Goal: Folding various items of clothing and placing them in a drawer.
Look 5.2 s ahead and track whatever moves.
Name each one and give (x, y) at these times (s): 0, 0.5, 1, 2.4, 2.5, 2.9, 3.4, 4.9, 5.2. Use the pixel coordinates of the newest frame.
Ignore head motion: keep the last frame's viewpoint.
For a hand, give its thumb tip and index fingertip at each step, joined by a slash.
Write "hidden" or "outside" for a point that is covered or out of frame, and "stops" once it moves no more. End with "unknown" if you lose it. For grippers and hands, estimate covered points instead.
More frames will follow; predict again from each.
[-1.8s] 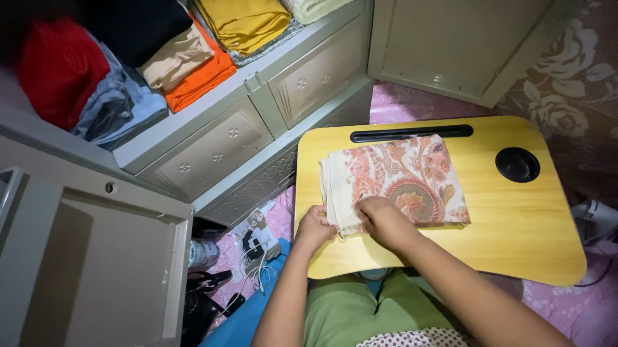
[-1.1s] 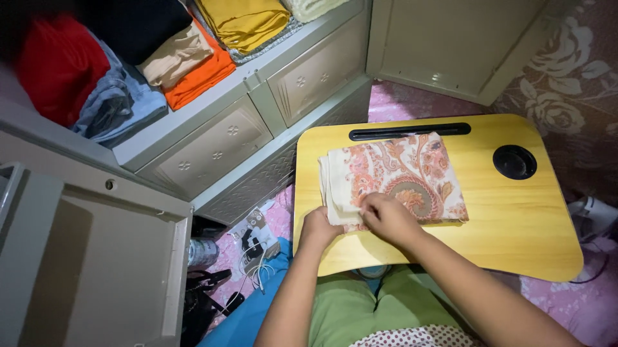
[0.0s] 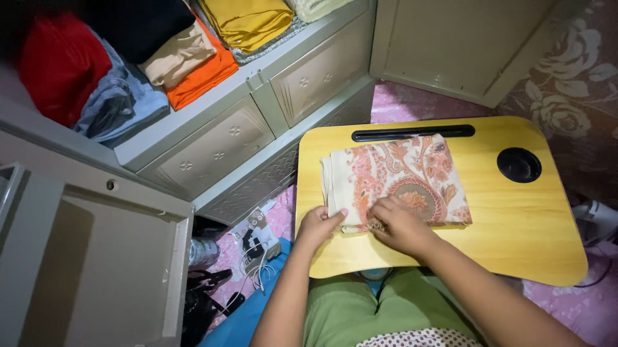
paisley patterned cloth: (398, 181) (398, 184) (396, 185) (358, 199) (358, 195) (354, 188) (351, 64) outside outside
folded white towel: (319, 8) (319, 8) (319, 8) (319, 8) (319, 8) (319, 8) (319, 8) outside outside
left hand: (344, 219)/(338, 219) (344, 212)/(344, 216) (349, 224)/(334, 228) (341, 218)/(344, 206) (333, 205)/(344, 202) (344, 194)/(349, 183) (321, 94)/(342, 97) (316, 4)/(301, 6) (299, 15)/(276, 4)
right hand: (372, 232)/(372, 217) (369, 219)/(372, 214) (371, 229)/(370, 220) (341, 217)/(355, 180) (347, 209)/(351, 182) (368, 168)/(366, 156) (383, 66)/(372, 65) outside outside

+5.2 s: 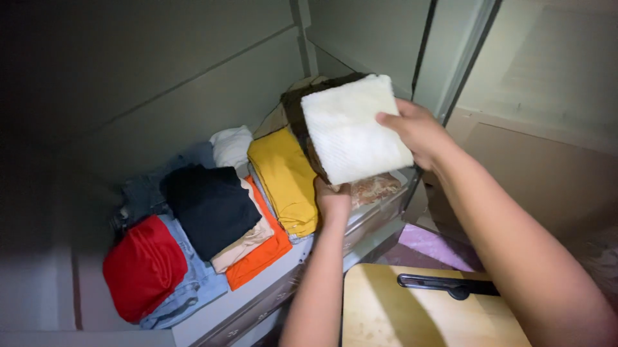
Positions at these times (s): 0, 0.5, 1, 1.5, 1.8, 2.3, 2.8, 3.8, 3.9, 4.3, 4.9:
folded white towel: (355, 128) (355, 155) (365, 155) (356, 156) stops
grey checked cloth: (315, 136) (315, 136) (315, 136) (315, 136) (315, 136) (315, 136) (324, 179) outside outside outside outside
khaki shirt: (295, 104) (295, 104) (295, 104) (295, 104) (317, 105) (312, 100) (338, 80) outside outside outside outside
left hand: (347, 185)/(326, 172) (320, 177)/(313, 169) (351, 167)/(342, 159) (345, 158)/(334, 138) (341, 160)/(328, 140) (342, 162)/(331, 142) (344, 185)/(335, 165) (370, 344)/(359, 328) outside/(349, 335) outside outside
right hand: (378, 113)/(375, 105) (373, 149)/(364, 138) (346, 170)/(344, 148) (334, 119)/(332, 114) (319, 125)/(323, 100) (340, 97)/(341, 94) (422, 89)/(417, 79) outside outside outside outside

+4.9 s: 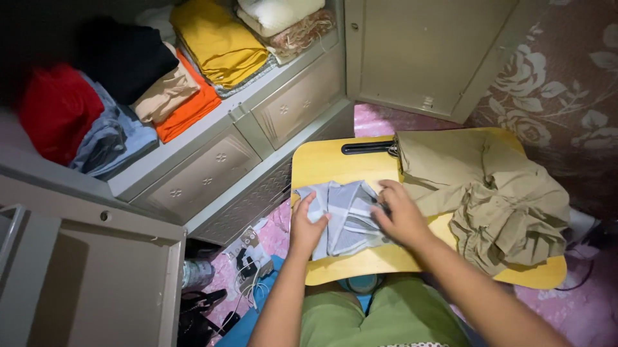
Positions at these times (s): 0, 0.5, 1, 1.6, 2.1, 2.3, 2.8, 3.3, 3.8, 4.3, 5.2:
grey checked cloth: (346, 218) (343, 207) (337, 201) (351, 202) (350, 201) (348, 199) (355, 211) (354, 204) (351, 202) (358, 209) (357, 190)
left hand: (329, 217)/(314, 193) (300, 221)/(289, 204) (313, 242)/(300, 222) (303, 213)/(298, 212) (308, 226)/(307, 218) (304, 222)/(304, 214) (295, 212)/(295, 206) (346, 244)/(338, 244) (326, 215)/(323, 197) (327, 221)/(317, 206) (287, 190)/(267, 183)
right hand: (374, 211)/(380, 206) (391, 188)/(397, 182) (363, 234)/(374, 200) (405, 208)/(407, 195) (409, 202)/(406, 186) (409, 208)/(388, 185) (408, 190)/(404, 183) (398, 216)/(416, 188) (402, 218)/(398, 213) (396, 229)/(405, 216) (429, 154)/(443, 127)

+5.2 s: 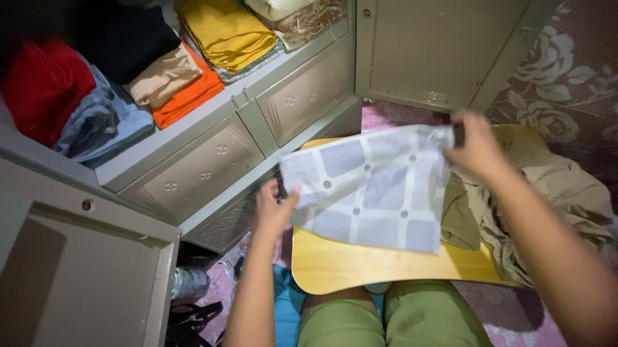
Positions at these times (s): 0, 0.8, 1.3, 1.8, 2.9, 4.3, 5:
grey checked cloth: (369, 189) (381, 219) (376, 228) (381, 223) (387, 220) stops
left hand: (294, 190)/(274, 183) (311, 252)/(311, 245) (310, 213)/(296, 218) (311, 190)/(302, 188) (306, 190)/(308, 170) (294, 245)/(303, 235) (310, 238)/(291, 239)
right hand: (445, 150)/(459, 121) (464, 231)/(478, 228) (420, 169)/(432, 154) (436, 165)/(443, 161) (429, 170)/(449, 155) (462, 246)/(457, 238) (349, 244)/(355, 212)

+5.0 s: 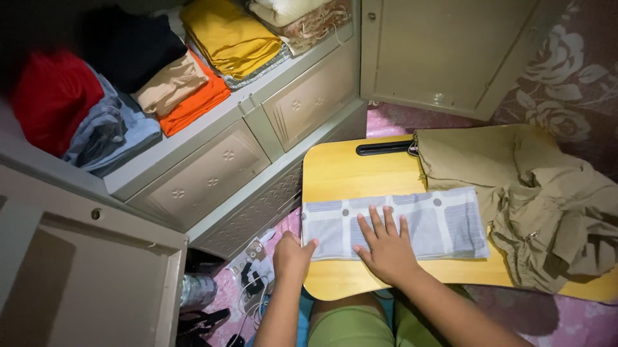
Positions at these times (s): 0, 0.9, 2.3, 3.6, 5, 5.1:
grey checked cloth: (394, 226) (388, 228) (413, 220) outside outside outside
khaki shirt: (521, 198) (521, 198) (521, 198) (521, 198) (388, 221) (393, 227)
left hand: (316, 242)/(297, 243) (316, 244)/(287, 234) (388, 212)/(379, 204) (288, 10)/outside (305, 188)/(302, 189) (294, 185)/(290, 190)
right hand: (356, 248)/(362, 215) (377, 245)/(380, 213) (438, 226)/(447, 217) (320, 10)/(314, 14) (478, 218)/(483, 181) (520, 192)/(529, 165)

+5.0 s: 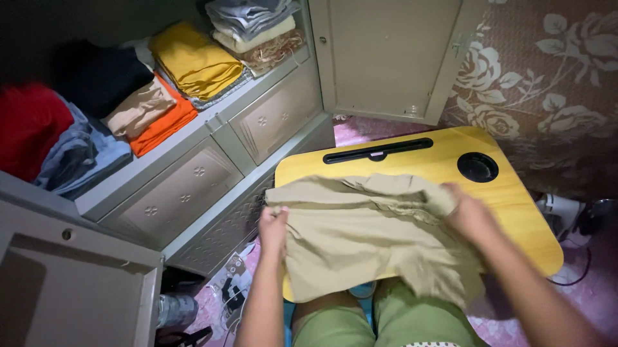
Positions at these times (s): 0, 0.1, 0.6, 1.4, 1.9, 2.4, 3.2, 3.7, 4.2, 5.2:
khaki shirt: (372, 233) (377, 240) (382, 220) (388, 232) (399, 233) (403, 224) (397, 218) (394, 219) (393, 221) (393, 188)
left hand: (287, 208)/(284, 209) (276, 206)/(273, 211) (293, 226)/(288, 208) (302, 240)/(298, 241) (301, 210)/(300, 196) (300, 190)/(295, 170) (288, 256)/(269, 252) (288, 238)/(286, 224) (287, 241)/(275, 231) (262, 207)/(275, 203)
right hand: (445, 220)/(446, 186) (477, 193)/(481, 169) (433, 230)/(439, 202) (459, 203)/(448, 197) (476, 145)/(473, 138) (464, 177)/(470, 166) (496, 236)/(527, 252) (443, 222)/(430, 214) (454, 182)/(468, 167) (505, 161)/(493, 155)

